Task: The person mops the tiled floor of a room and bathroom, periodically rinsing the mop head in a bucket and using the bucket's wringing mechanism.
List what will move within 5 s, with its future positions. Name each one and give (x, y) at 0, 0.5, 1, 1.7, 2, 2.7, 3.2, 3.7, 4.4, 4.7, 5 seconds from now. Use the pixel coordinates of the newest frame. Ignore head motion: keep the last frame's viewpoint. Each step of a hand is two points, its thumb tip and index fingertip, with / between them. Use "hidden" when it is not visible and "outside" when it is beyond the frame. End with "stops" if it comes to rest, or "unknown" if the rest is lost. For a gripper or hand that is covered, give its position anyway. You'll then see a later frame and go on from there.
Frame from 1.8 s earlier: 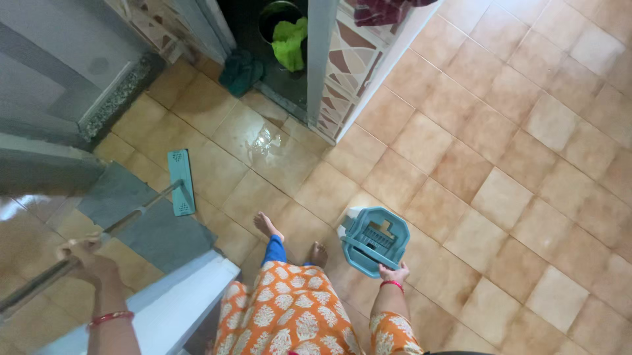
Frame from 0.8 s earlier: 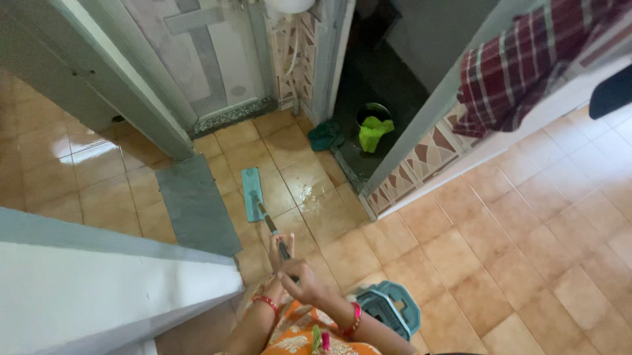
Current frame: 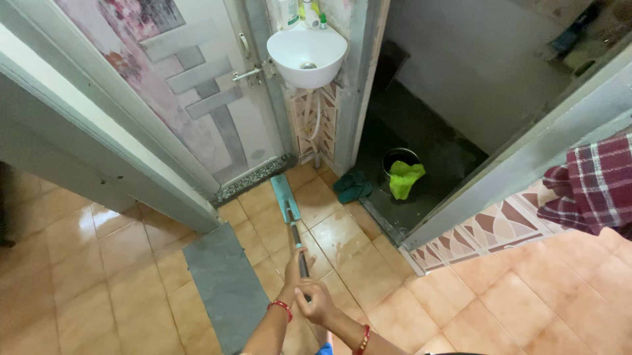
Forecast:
flat mop with teal head and steel pole: (295, 233) (301, 224) (310, 218) (323, 231) (325, 236) (358, 293) (399, 341) outside (416, 343) (409, 306) (394, 284)
left hand: (299, 245)/(303, 250) (318, 250)/(312, 241) (323, 255)/(321, 248) (325, 250)/(329, 256) (331, 269)/(327, 265) (359, 316)/(360, 313) outside outside outside outside outside/(428, 335)
right hand: (295, 293)/(302, 301) (295, 285)/(296, 289) (307, 295)/(311, 300) (308, 308)/(312, 312) (299, 320)/(305, 324) outside outside outside outside outside outside

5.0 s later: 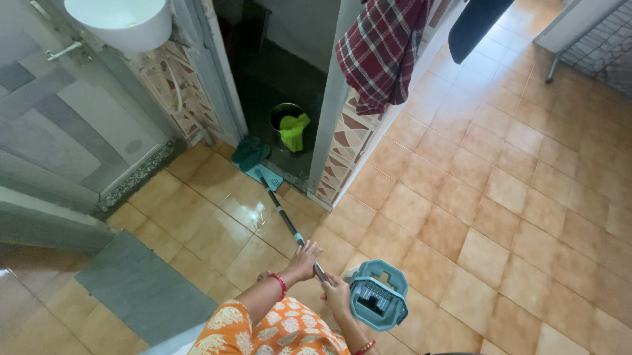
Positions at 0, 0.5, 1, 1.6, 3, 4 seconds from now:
flat mop with teal head and steel pole: (284, 216) (277, 220) (273, 260) (224, 203) (361, 330) (274, 330)
left hand: (317, 266)/(322, 246) (309, 258)/(306, 254) (319, 298)/(314, 299) (265, 237)/(262, 227) (393, 346)/(380, 341) outside
right hand: (324, 281)/(324, 271) (308, 275)/(306, 265) (325, 326)/(319, 309) (269, 247)/(268, 235) outside outside/(317, 343)

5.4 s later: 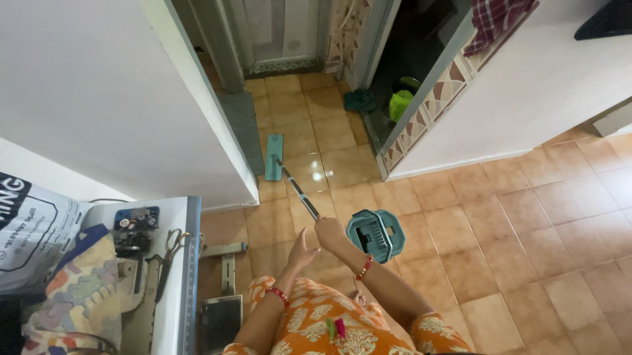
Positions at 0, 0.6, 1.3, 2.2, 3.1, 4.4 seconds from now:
flat mop with teal head and steel pole: (296, 187) (326, 211) (389, 201) (391, 203) (319, 245) (232, 205)
left hand: (321, 248)/(304, 224) (349, 232)/(324, 214) (408, 230)/(396, 206) (409, 239)/(402, 233) (355, 279)/(350, 271) (208, 174)/(208, 185)
right hand: (325, 232)/(323, 219) (364, 237)/(360, 244) (423, 232)/(420, 241) (431, 254)/(418, 260) (392, 254)/(388, 267) (414, 253)/(413, 258)

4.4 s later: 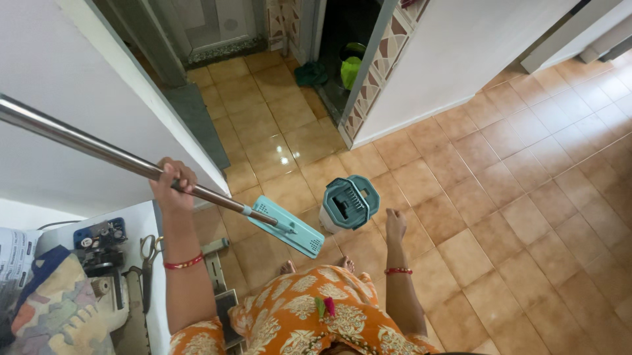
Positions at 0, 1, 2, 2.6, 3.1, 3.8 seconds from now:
flat mop with teal head and steel pole: (202, 192) (273, 151) (398, 128) (411, 158) (496, 149) (510, 115)
left hand: (169, 164)/(171, 176) (269, 123)/(264, 132) (409, 140)/(397, 147) (385, 186)/(381, 183) (433, 180)/(431, 159) (438, 154)/(434, 147)
right hand: (388, 205)/(388, 210) (345, 231)/(344, 231) (361, 193)/(358, 201) (409, 148)/(418, 138) (517, 127)/(515, 138) (516, 97)/(511, 107)

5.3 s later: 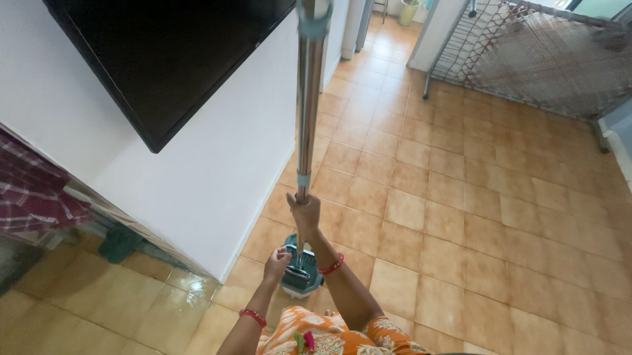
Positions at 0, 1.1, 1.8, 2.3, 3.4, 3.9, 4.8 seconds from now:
flat mop with teal head and steel pole: (303, 187) (306, 185) (310, 186) (296, 226) (324, 178) (321, 195) (328, 173)
left hand: (292, 250)/(288, 244) (282, 264)/(277, 257) (274, 262)/(270, 255) (267, 271)/(266, 266) (265, 270)/(268, 265) (276, 263)/(279, 258) (276, 257)/(279, 252)
right hand: (289, 195)/(294, 207) (288, 195)/(293, 208) (287, 194)/(294, 205) (281, 226)/(286, 236) (306, 181)/(311, 193) (325, 142)/(329, 158) (336, 102)/(341, 117)

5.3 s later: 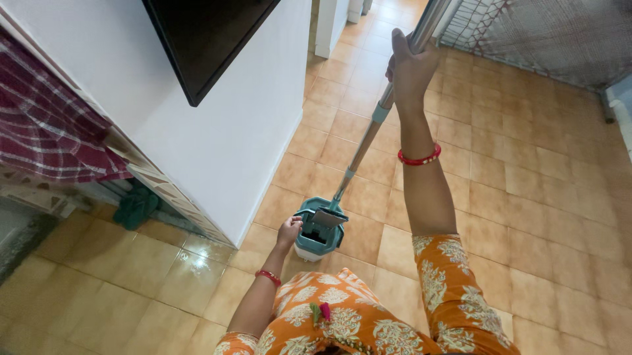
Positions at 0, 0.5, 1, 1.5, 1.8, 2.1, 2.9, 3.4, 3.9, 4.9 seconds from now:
flat mop with teal head and steel pole: (377, 118) (372, 111) (385, 100) (381, 96) (376, 96) (369, 100) (369, 103) (362, 108) (351, 128) (367, 121)
left hand: (303, 218)/(304, 214) (334, 206)/(333, 188) (334, 199)/(338, 180) (340, 203)/(340, 176) (339, 201)/(337, 174) (333, 201)/(335, 177) (329, 195)/(333, 175) (331, 205)/(334, 181) (329, 213)/(331, 187) (342, 209)/(340, 186)
right hand: (396, 30)/(400, 46) outside/(407, 11) outside outside/(433, 8) outside/(424, 10) outside/(404, 16) (397, 0)/(406, 18) (378, 21)/(388, 37) (367, 42)/(377, 62) (388, 38)/(395, 56)

